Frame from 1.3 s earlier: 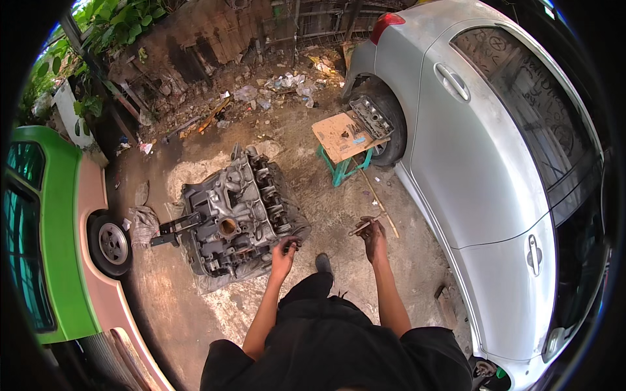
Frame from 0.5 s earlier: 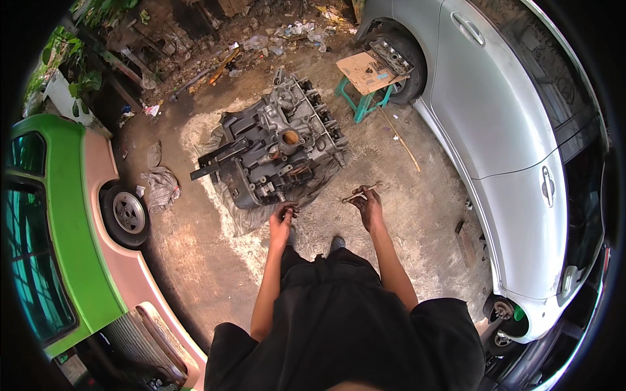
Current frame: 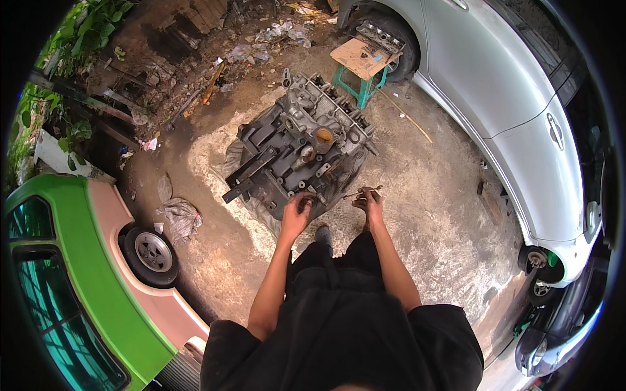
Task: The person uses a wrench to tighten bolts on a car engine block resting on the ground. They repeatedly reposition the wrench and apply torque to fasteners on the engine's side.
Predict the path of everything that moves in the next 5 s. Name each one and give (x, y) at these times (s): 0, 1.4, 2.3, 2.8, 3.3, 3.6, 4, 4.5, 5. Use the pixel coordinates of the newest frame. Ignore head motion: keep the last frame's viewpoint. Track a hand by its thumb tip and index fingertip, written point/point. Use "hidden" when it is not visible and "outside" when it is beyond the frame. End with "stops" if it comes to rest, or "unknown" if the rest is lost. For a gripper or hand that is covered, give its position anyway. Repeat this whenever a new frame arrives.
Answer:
metal wrench: (363, 193) (343, 189) (342, 187) (342, 187) (341, 187) (341, 186) (346, 186) (345, 192) (349, 188)
left hand: (309, 201)/(312, 197) (316, 191)/(331, 173) stops
right hand: (365, 189)/(359, 189) (342, 187)/(339, 188) (340, 188)/(338, 186) (338, 186)/(339, 184) (338, 188)/(338, 186) (339, 185)/(338, 187) (345, 176)/(336, 183) (339, 192)/(335, 193) (341, 189)/(336, 196)

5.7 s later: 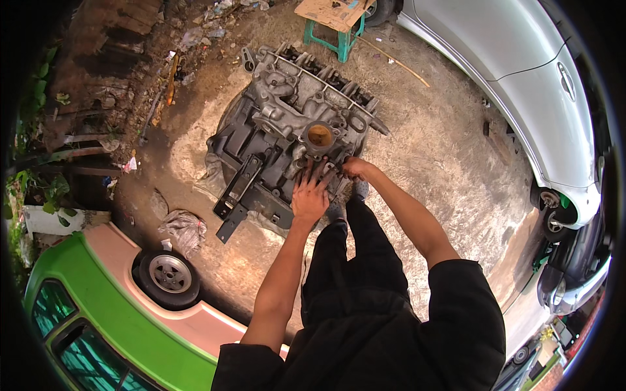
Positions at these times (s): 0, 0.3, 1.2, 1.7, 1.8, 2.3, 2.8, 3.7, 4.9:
left hand: (322, 191)/(333, 168) (310, 196)/(308, 179) (274, 183)/(252, 189) (278, 185)/(255, 189) (278, 186)/(255, 190) (280, 188)/(257, 191) (280, 187)/(256, 190) (308, 185)/(321, 167) (306, 186)/(317, 167)
right hand: (339, 169)/(337, 175) (336, 167)/(340, 166) (338, 164)/(342, 165) (341, 165)/(346, 166) (342, 165)/(347, 167) (341, 164)/(340, 169) (342, 166)/(337, 167) (349, 159)/(346, 155) (360, 164)/(350, 160)

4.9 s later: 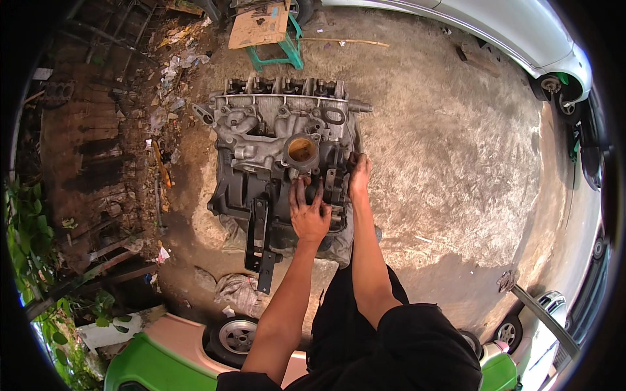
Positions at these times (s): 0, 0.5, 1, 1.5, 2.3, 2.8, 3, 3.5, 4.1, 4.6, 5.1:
metal wrench: (354, 161) (351, 182) (355, 188) (357, 166) (356, 160) (353, 194) (359, 197) (358, 165) (353, 157) (356, 195) (349, 185)
right hand: (364, 153)/(354, 155) (361, 178)/(351, 184) (361, 189)/(361, 190) (365, 137)/(365, 144) (366, 135)/(362, 139) (362, 191)/(357, 202) (370, 191)/(366, 201) (366, 144)/(370, 149) (358, 132)/(361, 136) (363, 185)/(361, 187) (351, 196)/(350, 177)

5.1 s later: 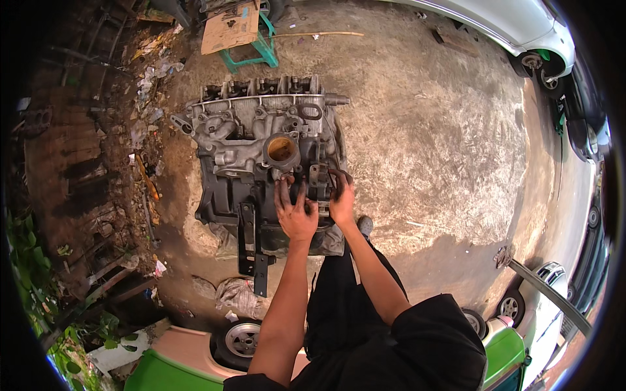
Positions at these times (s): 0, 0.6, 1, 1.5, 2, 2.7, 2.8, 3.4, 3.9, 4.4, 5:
metal wrench: (335, 179) (341, 185) (344, 160) (341, 150) (339, 159) (337, 152) (337, 159) (352, 163) (342, 159) (336, 159) (336, 147)
right hand: (337, 189)/(334, 170) (341, 197)/(340, 182) (341, 163)/(346, 157) (334, 154)/(335, 155) (333, 154)/(332, 158) (328, 156)/(330, 156) (331, 165)/(335, 160) (347, 159)/(350, 157) (336, 153)/(331, 155) (331, 157)/(326, 158) (329, 152)/(328, 152)

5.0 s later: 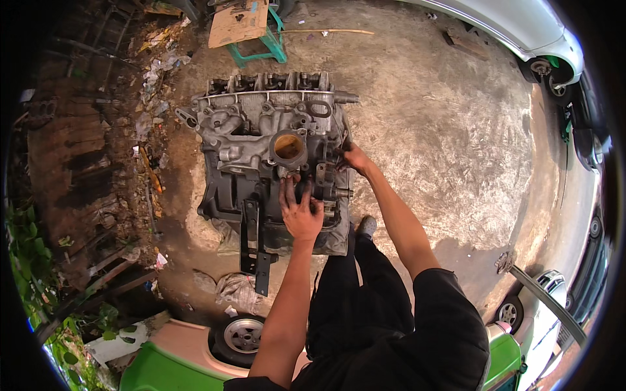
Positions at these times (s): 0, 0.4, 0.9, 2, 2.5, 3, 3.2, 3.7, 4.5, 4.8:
metal wrench: (343, 146) (355, 175) (359, 161) (345, 156) (342, 152) (345, 175) (354, 167) (343, 153) (341, 176) (351, 170)
left hand: (311, 199)/(310, 180) (313, 199)/(311, 180) (317, 200)/(311, 178) (326, 209)/(308, 191) (331, 207)/(306, 190) (341, 210)/(305, 190) (340, 210)/(306, 189) unknown
right hand: (335, 150)/(335, 150) (350, 175)/(350, 172) (355, 160)/(357, 158) (339, 153)/(334, 149) (338, 151)/(334, 148) (347, 181)/(339, 165) (352, 171)/(349, 164) (339, 146)/(339, 144) (343, 181)/(339, 164) (356, 174)/(351, 167)

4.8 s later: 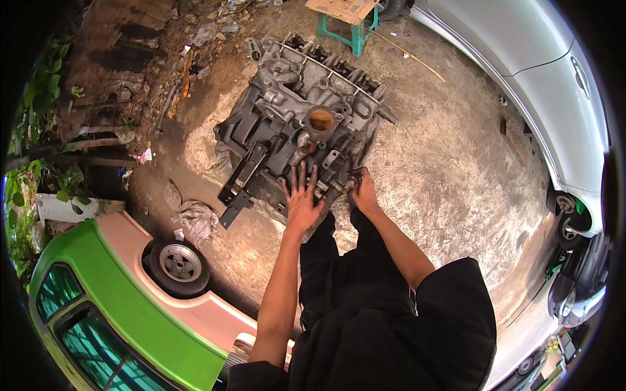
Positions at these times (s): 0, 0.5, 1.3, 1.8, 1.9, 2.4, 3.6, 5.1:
metal wrench: (355, 174) (358, 161) (362, 152) (349, 178) (356, 175) (360, 161) (359, 172) (348, 172)
right hand: (357, 180)/(356, 172) (358, 154)/(360, 154) (358, 148)/(359, 146) (351, 186)/(352, 171) (358, 183)/(359, 170) (363, 157)/(365, 155) (359, 178)/(359, 166) (347, 174)/(349, 167)

